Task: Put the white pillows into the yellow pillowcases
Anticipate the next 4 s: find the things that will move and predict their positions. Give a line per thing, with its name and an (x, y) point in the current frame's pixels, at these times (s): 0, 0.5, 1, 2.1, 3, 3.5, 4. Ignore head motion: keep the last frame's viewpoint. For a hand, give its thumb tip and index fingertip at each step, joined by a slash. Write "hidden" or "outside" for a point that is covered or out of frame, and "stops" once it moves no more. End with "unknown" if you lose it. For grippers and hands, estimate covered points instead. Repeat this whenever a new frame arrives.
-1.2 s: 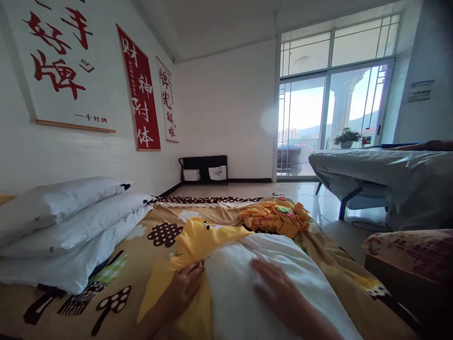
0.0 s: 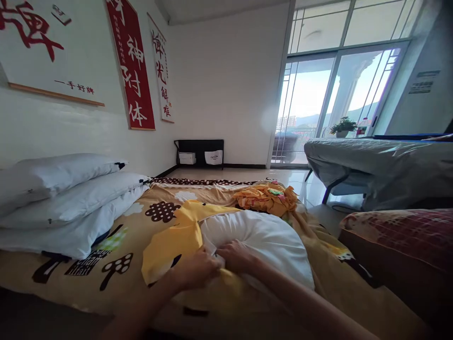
white pillow: (258, 247) (254, 253) (259, 256) (262, 252) (271, 256) (283, 235) (271, 252)
yellow cartoon pillowcase: (180, 244) (179, 265) hidden (191, 235) (200, 237) (195, 216) (203, 242)
left hand: (216, 279)/(216, 280) (203, 269)/(206, 258) unknown
right hand: (224, 258)/(221, 258) (225, 276)/(216, 267) (223, 234)/(227, 220) (250, 256)/(239, 256) (229, 215)/(236, 219) (238, 210)/(239, 215) (246, 230)/(237, 225)

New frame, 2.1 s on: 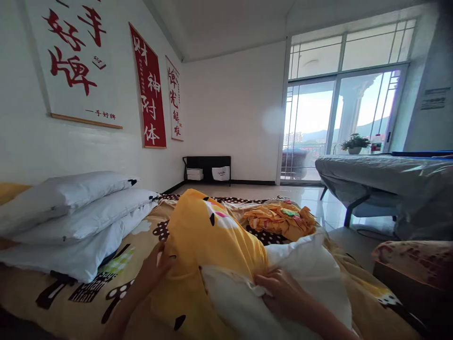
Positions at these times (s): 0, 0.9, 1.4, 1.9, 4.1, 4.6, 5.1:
white pillow: (283, 288) (295, 294) (307, 269) (294, 289) hidden hidden hidden
yellow cartoon pillowcase: (202, 260) (212, 264) (207, 240) (214, 269) (246, 278) (247, 275) (243, 284)
left hand: (174, 257)/(170, 243) (166, 272)/(159, 258) unknown
right hand: (269, 291)/(256, 290) (244, 240)/(250, 244) (253, 235)/(254, 241) (263, 258)/(251, 251) unknown

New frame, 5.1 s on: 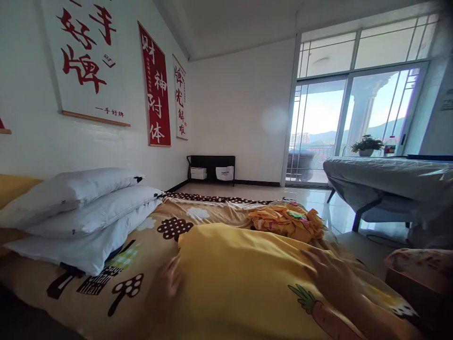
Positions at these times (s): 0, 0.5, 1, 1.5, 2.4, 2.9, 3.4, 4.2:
yellow cartoon pillowcase: (248, 286) (256, 281) (260, 270) (269, 269) (263, 270) (262, 267) stops
left hand: (182, 272)/(183, 262) (190, 265)/(191, 272) (192, 264)/(192, 269) (206, 259)/(205, 265) (193, 258)/(190, 262) (203, 252)/(201, 258) (209, 255)/(207, 259) (232, 255)/(232, 262)

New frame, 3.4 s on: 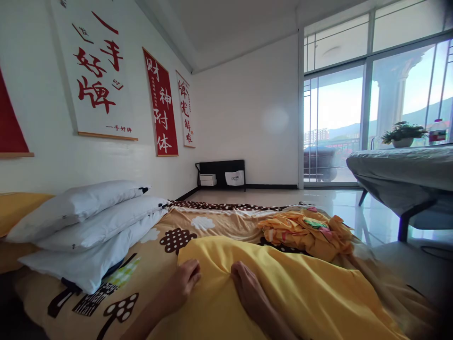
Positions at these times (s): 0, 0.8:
left hand: (200, 276)/(198, 280) (227, 277)/(228, 285)
right hand: (235, 270)/(235, 278) (230, 276)/(226, 285)

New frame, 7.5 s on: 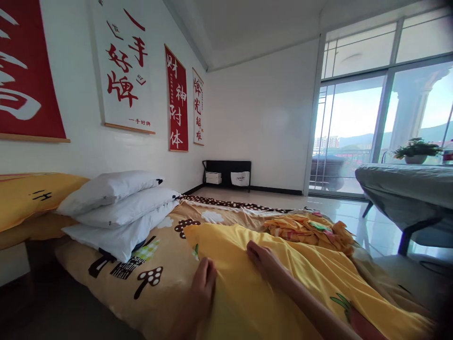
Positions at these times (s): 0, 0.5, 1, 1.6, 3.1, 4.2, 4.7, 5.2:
yellow cartoon pillowcase: (273, 283) (280, 288) (283, 286) (277, 289) (285, 290) (281, 286) (285, 290) (286, 290)
left hand: (216, 265)/(216, 272) (228, 279)/(227, 287) (231, 278)/(228, 273) (208, 288)/(213, 281) (219, 257)/(216, 259) (211, 248)/(212, 247) (215, 254)/(215, 258) (228, 259)/(223, 260)
right hand: (244, 255)/(246, 263) (270, 257)/(265, 261) (274, 286)/(269, 291) (233, 232)/(239, 241) (235, 249)/(236, 250) (236, 259)/(251, 274) (241, 265)/(252, 282) (243, 261)/(249, 275)

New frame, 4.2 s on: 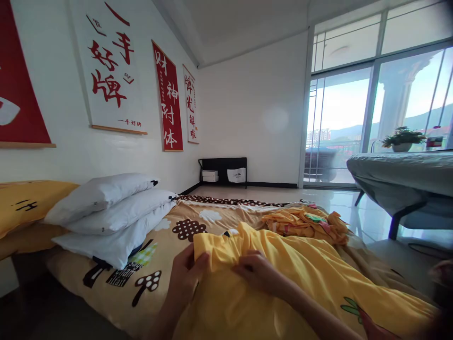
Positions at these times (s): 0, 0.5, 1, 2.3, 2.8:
left hand: (206, 251)/(208, 249) (212, 257)/(212, 260) (225, 261)/(221, 262) (210, 258)/(208, 266) unknown
right hand: (233, 260)/(250, 273) (239, 265)/(251, 282) (241, 261)/(248, 275) (237, 274)/(254, 289) (253, 268)/(263, 282)

